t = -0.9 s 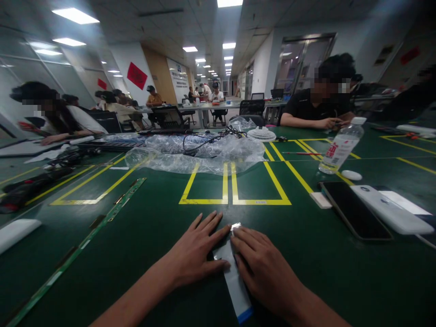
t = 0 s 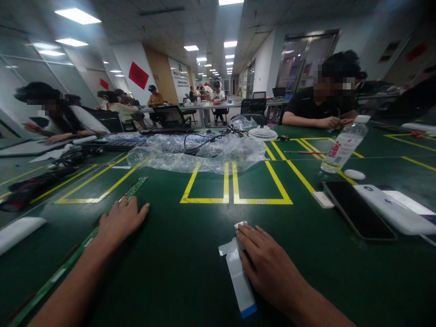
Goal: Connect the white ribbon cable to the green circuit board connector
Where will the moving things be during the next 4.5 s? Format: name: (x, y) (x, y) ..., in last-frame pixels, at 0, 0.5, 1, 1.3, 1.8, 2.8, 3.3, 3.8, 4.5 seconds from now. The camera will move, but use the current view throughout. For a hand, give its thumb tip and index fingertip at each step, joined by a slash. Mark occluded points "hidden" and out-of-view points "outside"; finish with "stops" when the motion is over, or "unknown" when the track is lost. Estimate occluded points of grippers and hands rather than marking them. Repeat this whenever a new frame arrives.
white ribbon cable with blue tip: (235, 267) (235, 267) (234, 267) (233, 268) (234, 268) (219, 242) (147, 206) (171, 223) (232, 267)
long green circuit board: (94, 233) (118, 224) (206, 223) (206, 223) (206, 226) (186, 226) (116, 216) (98, 219) (98, 219)
left hand: (148, 204)/(135, 201) (155, 206)/(149, 205) (227, 248)/(232, 222) (229, 252)/(234, 223) (229, 259)/(234, 223) (213, 230)/(210, 212) (145, 204)/(135, 203) unknown
right hand: (242, 253)/(233, 232) (242, 253)/(232, 232) (240, 254)/(230, 233) (239, 254)/(229, 232) (239, 254)/(230, 230) (246, 242)/(236, 228) (247, 242)/(237, 229) (247, 242)/(237, 230) (240, 254)/(229, 236)

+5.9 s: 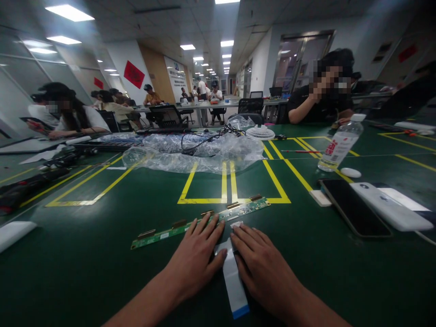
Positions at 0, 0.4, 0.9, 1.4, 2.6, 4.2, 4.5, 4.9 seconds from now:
white ribbon cable with blue tip: (231, 267) (230, 268) (234, 268) (233, 267) (133, 231) (217, 261) (224, 264) (230, 266)
long green circuit board: (202, 223) (204, 226) (203, 228) (206, 226) (86, 246) (59, 270) (77, 264) (186, 234)
left hand: (227, 250)/(226, 222) (229, 254)/(230, 226) (231, 261)/(229, 225) (229, 251)/(231, 227) (120, 233)/(108, 225) (156, 216)/(150, 207) (143, 220)/(134, 215) (217, 235)/(219, 216)
right hand: (236, 256)/(227, 235) (236, 257)/(227, 234) (241, 252)/(227, 231) (242, 247)/(228, 232) (254, 241)/(239, 234) (237, 258)/(226, 235) (239, 257)/(231, 234) (241, 260)/(230, 238)

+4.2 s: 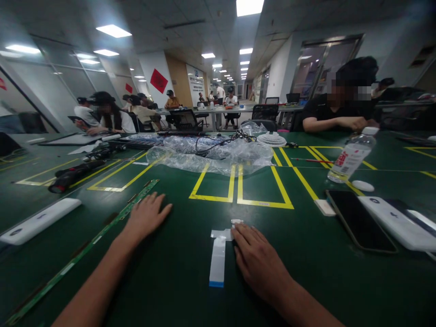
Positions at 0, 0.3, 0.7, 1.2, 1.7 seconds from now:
white ribbon cable with blue tip: (219, 250) (225, 253) (229, 256) (230, 258) (230, 262)
long green circuit board: (99, 236) (111, 234) (195, 221) (195, 232) (197, 229)
left hand: (171, 206)/(166, 198) (159, 209)/(152, 203) (221, 229)/(224, 212) (229, 238)/(234, 219) (227, 241)/(234, 219)

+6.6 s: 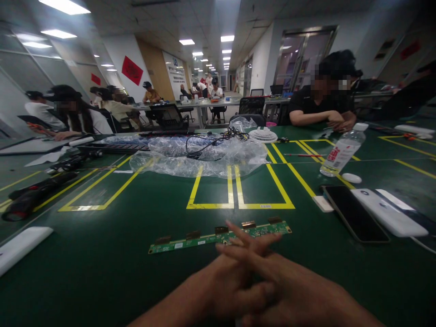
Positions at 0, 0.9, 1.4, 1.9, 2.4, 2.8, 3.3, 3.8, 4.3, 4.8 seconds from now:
white ribbon cable with blue tip: hidden (239, 284) (239, 284) (240, 290) (199, 234) (164, 217) (164, 216) (240, 263) stops
long green circuit board: (219, 238) (211, 240) (205, 248) (213, 248) (163, 242) (132, 229) (124, 227) (117, 237) (118, 236) (140, 233)
left hand: (274, 302)/(277, 247) (236, 239)/(238, 229) (235, 234)/(234, 229) (245, 266)/(258, 248) (193, 228)/(193, 209) (154, 213)/(151, 204) (156, 212)/(146, 202) (236, 251)/(240, 227) (164, 207)/(154, 197) (171, 210)/(162, 199)
right hand: (247, 319)/(232, 265) (265, 227)/(261, 227) (263, 230)/(257, 228) (257, 237)/(253, 240) (258, 236)/(254, 238) (258, 237)/(253, 240) (257, 238)/(253, 240) (256, 239)/(250, 239) (244, 263)/(236, 236) (243, 263)/(236, 233)

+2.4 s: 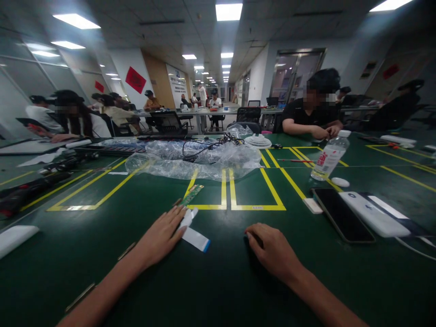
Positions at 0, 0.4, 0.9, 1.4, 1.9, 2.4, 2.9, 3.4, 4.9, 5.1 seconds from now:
white ribbon cable with blue tip: (191, 235) (157, 218) (158, 217) (231, 264) (232, 267) (232, 266) (232, 267) (231, 267) stops
long green circuit board: (153, 238) (123, 226) (115, 224) (107, 231) (109, 231) (132, 230) (161, 236) (177, 239) (190, 241) (190, 241)
left hand: (186, 227)/(186, 209) (147, 212)/(145, 204) (149, 211)/(139, 202) (227, 250)/(232, 226) (158, 206)/(149, 197) (164, 209)/(156, 199) (197, 227)/(195, 210) (210, 242)/(214, 221) (221, 254)/(230, 225) (221, 251)/(230, 225)
right hand: (249, 234)/(245, 237) (248, 235)/(244, 238) (248, 237)/(244, 239) (247, 237)/(241, 237) (234, 262)/(227, 235) (233, 261)/(227, 232) (233, 260)/(228, 232) (233, 261)/(227, 233) (231, 262)/(224, 233) (230, 263)/(224, 234)

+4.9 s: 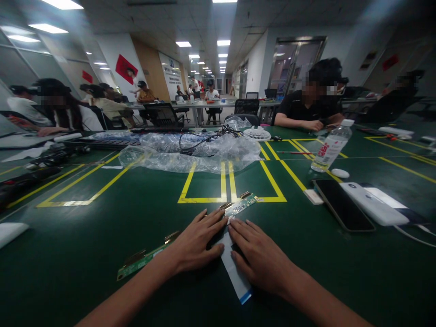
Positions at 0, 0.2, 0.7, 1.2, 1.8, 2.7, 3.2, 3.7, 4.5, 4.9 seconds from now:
white ribbon cable with blue tip: (230, 261) (230, 259) (227, 262) (230, 260) (229, 257) (225, 254) (150, 216) (154, 212) (159, 206) (175, 206)
long green circuit board: (191, 234) (191, 234) (192, 234) (193, 233) (193, 232) (188, 233) (116, 222) (112, 224) (103, 228) (103, 228)
right hand: (233, 254)/(226, 226) (232, 255)/(226, 226) (232, 257)/(225, 227) (235, 250)/(225, 226) (245, 232)/(235, 221) (252, 224)/(244, 218) stops

